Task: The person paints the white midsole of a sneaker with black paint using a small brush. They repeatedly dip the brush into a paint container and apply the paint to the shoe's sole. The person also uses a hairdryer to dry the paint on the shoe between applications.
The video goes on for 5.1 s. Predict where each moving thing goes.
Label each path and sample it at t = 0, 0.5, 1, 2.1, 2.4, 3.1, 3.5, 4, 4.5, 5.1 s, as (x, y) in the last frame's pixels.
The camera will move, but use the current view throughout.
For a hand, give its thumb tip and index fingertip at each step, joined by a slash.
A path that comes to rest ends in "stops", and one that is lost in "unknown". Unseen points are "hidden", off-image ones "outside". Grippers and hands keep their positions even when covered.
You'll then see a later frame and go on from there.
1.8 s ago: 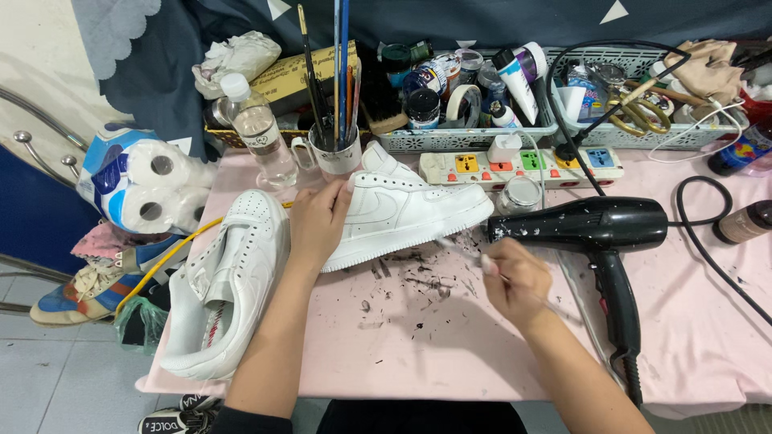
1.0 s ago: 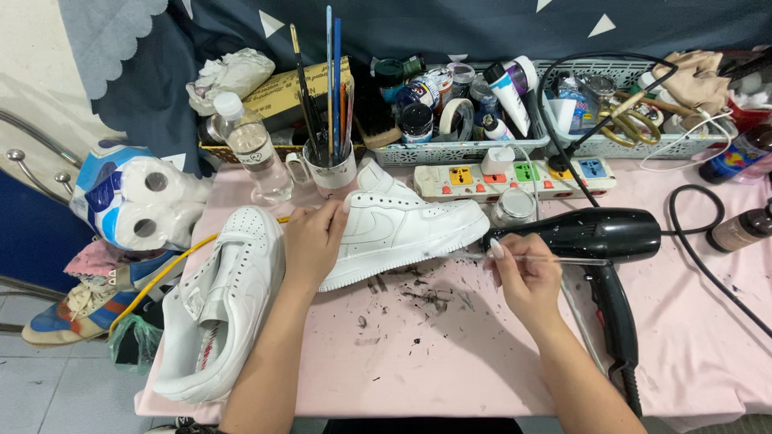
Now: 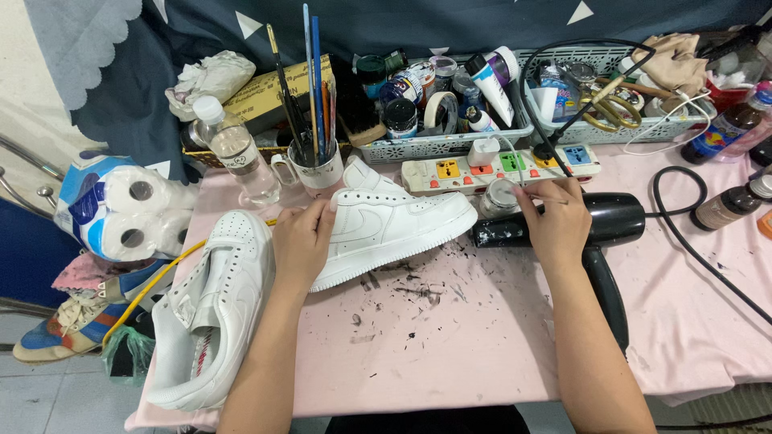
thin silver paintbrush: (552, 183) (591, 199) (574, 224) (558, 286) (562, 289) (575, 274) (579, 259) (573, 266) (566, 269) (576, 259)
left hand: (335, 208)/(333, 211) (331, 204)/(331, 207) (301, 201)/(311, 205) (298, 199)/(311, 200) (299, 200)/(311, 206) stops
right hand: (517, 190)/(529, 193) (559, 178)/(563, 191) (581, 204)/(580, 221) (547, 267)/(554, 269) (544, 267)/(543, 274) (563, 256)/(573, 254) (570, 236)/(574, 247) (560, 245)/(562, 255) (557, 248)/(565, 257) (573, 235)/(574, 249)

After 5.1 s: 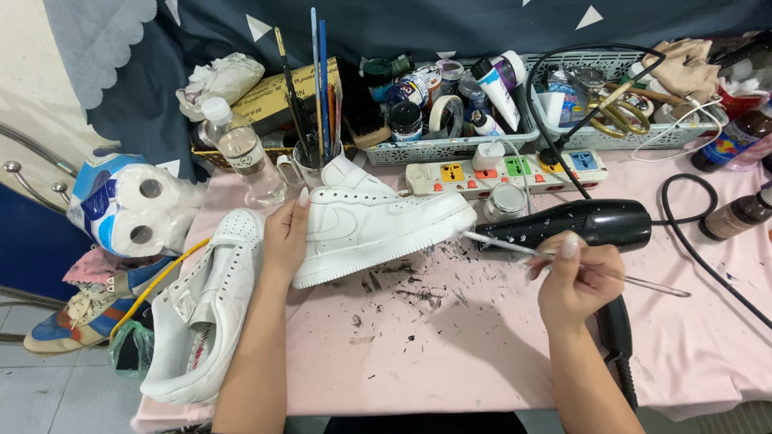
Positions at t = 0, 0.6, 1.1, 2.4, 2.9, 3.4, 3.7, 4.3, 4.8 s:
thin silver paintbrush: (575, 264) (586, 239) (588, 228) (576, 236) (580, 259) (532, 288) (597, 234) (591, 231) (582, 232)
right hand: (573, 240)/(574, 254) (585, 217)/(584, 234) (575, 207)/(578, 213) (567, 211)/(564, 229) (584, 238)/(577, 247) (517, 264)/(522, 270) (613, 212)/(601, 230) (589, 209)/(591, 227) (581, 213)/(578, 228)

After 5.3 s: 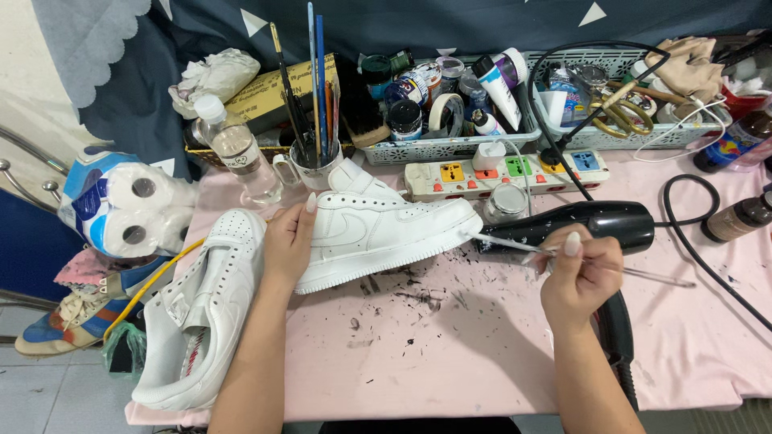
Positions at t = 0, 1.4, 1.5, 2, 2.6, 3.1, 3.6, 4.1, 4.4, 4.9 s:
thin silver paintbrush: (577, 259) (561, 264) (574, 263) (547, 271) (527, 261) (588, 231) (571, 237) (589, 234) (564, 244) (570, 252)
left hand: (313, 208)/(315, 211) (331, 219)/(328, 222) (331, 219)/(329, 225) (332, 218)/(330, 218) (328, 218)/(326, 222) (326, 217)/(325, 221) (323, 217)/(323, 220) (318, 214)/(319, 217) (317, 214)/(319, 218) (306, 212)/(309, 213)
right hand: (571, 240)/(573, 252) (548, 238)/(553, 256) (558, 233)/(562, 251) (537, 245)/(540, 262) (529, 240)/(530, 258) (582, 208)/(581, 225) (571, 216)/(570, 232) (589, 210)/(584, 230) (567, 221)/(565, 238) (576, 230)/(575, 245)

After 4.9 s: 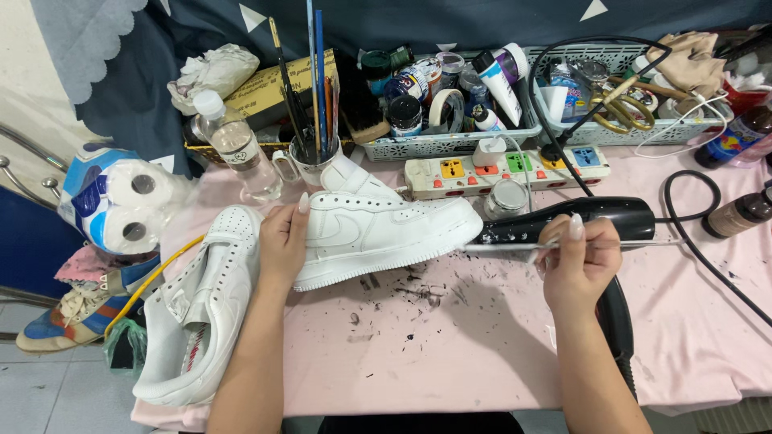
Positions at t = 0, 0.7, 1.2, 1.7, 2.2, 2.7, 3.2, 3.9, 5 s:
white sneaker: (374, 229) (368, 217) (367, 215) (369, 215) stops
thin silver paintbrush: (569, 246) (530, 292) (509, 299) (498, 292) (489, 297) (547, 267) (504, 266) (455, 310) (446, 289)
left hand: (305, 207)/(308, 208) (307, 199)/(309, 207) (307, 196)/(308, 211) (309, 197)/(310, 216) (312, 198)/(312, 214) (316, 199)/(313, 217) (322, 205)/(318, 214) (326, 204)/(323, 207) (328, 202)/(325, 203)
right hand: (575, 224)/(575, 239) (508, 275)/(519, 278) (479, 274)/(500, 279) (469, 278)/(494, 283) (461, 285)/(486, 284) (538, 245)/(540, 257) (485, 242)/(494, 262) (431, 295)/(453, 300) (437, 281)/(453, 286)

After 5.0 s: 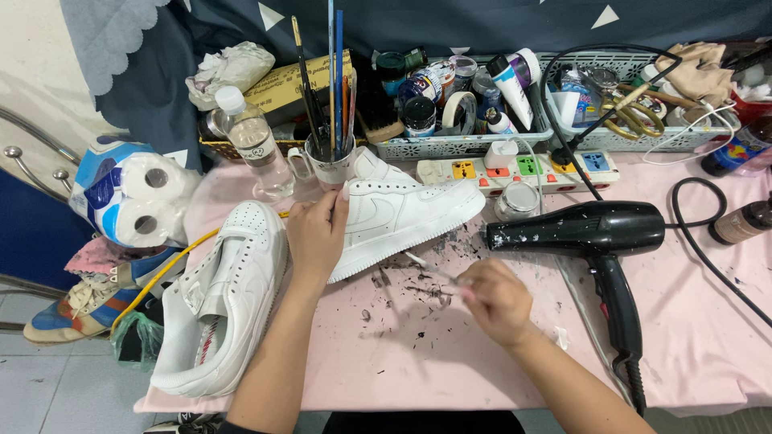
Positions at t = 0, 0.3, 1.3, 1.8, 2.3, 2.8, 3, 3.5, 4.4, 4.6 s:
thin silver paintbrush: (464, 287) (532, 263) (556, 250) (587, 237) (598, 228) (535, 252) (572, 253) (562, 266) (532, 273) (541, 282)
right hand: (456, 278)/(471, 284) (520, 242)/(522, 255) (541, 227)/(542, 241) (580, 218)/(582, 232) (604, 208)/(597, 226) (519, 238)/(529, 255) (559, 227)/(559, 247) (541, 238)/(540, 259) (512, 243)/(516, 264) (519, 249)/(517, 272)

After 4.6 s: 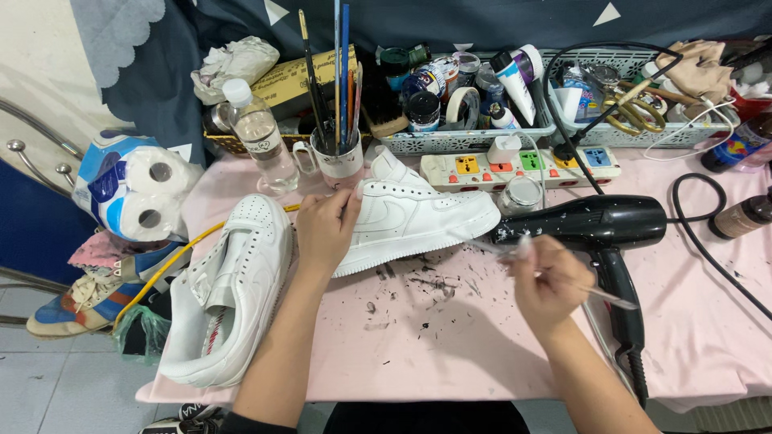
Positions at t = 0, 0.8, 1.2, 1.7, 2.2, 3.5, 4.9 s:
thin silver paintbrush: (549, 272) (507, 274) (511, 275) (539, 273) (577, 252) (565, 249) (544, 270)
right hand: (527, 240)/(525, 264) (487, 246)/(493, 262) (497, 251)/(500, 270) (526, 251)/(537, 270) (555, 229)/(555, 243) (550, 230)/(550, 245) (515, 245)/(517, 263)

